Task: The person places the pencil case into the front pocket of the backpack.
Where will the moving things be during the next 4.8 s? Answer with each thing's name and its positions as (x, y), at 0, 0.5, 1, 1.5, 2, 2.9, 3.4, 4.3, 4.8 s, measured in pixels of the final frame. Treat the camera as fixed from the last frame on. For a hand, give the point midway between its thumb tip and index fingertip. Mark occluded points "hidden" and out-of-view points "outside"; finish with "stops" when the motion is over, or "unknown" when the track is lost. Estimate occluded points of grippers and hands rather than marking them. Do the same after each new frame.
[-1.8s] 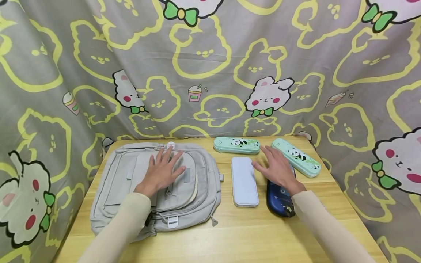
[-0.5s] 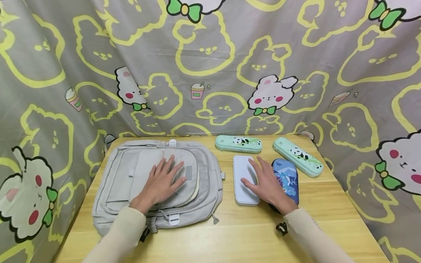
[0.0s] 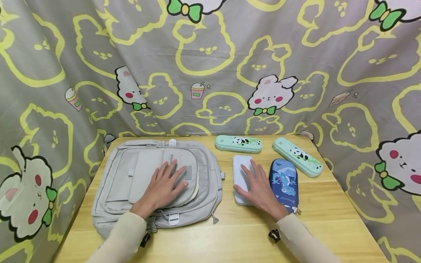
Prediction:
left hand: (185, 176) (189, 181) (195, 185) (198, 186) (200, 185) (197, 179) (194, 181) (194, 181) (187, 176)
right hand: (239, 177) (233, 180) (231, 183) stops

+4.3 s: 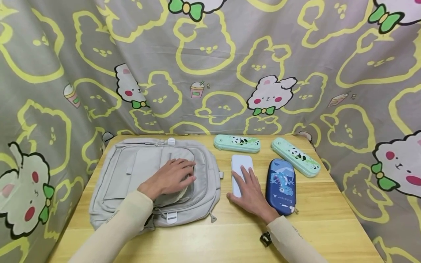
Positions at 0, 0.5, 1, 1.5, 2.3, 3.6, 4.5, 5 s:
pale blue pencil case: (243, 179) (243, 179) (243, 179) (243, 179) (243, 179) (244, 178) (238, 168) (232, 165)
left hand: (193, 180) (186, 175) (184, 168) (180, 161) (167, 156) (157, 153) stops

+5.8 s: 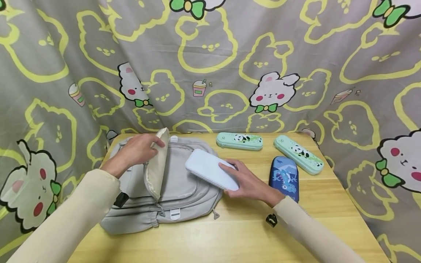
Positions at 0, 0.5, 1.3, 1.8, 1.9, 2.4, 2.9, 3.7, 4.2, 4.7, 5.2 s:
pale blue pencil case: (212, 170) (203, 173) (192, 178) (187, 182) (187, 182) (183, 183) (182, 183) (182, 183) (183, 183) (180, 183) (175, 183)
right hand: (222, 179) (215, 181) (203, 185) (197, 187) (196, 188) (192, 188) (189, 190) (197, 188) (199, 188) (197, 186) (190, 186)

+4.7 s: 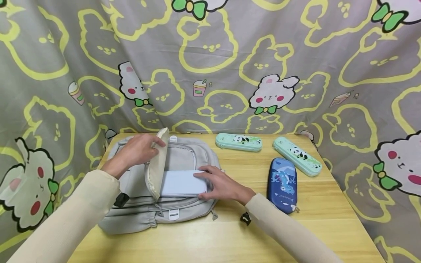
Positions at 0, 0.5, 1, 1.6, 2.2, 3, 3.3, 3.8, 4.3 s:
pale blue pencil case: (180, 183) (174, 183) (169, 184) (166, 184) stops
right hand: (196, 187) (190, 187) (183, 188) (180, 188) (179, 188) (185, 188) (185, 187) (185, 187) (181, 187)

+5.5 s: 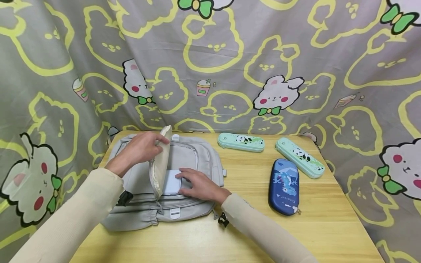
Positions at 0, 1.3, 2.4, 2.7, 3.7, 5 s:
right hand: (176, 185) (173, 183) (170, 182) (169, 182) (192, 179) (228, 173)

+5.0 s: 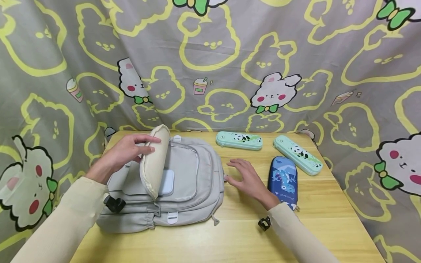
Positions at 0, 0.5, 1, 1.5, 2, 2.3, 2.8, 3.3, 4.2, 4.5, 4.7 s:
dark blue dinosaur pencil case: (283, 184) (283, 184) (283, 184) (283, 184) (283, 184) (283, 184) (283, 185) (282, 185) (276, 181) (271, 180) (270, 180)
right hand: (227, 172) (238, 173) (252, 175) (263, 179) (270, 183) (274, 184) (276, 186) (275, 187) (271, 187) (268, 187) (267, 187)

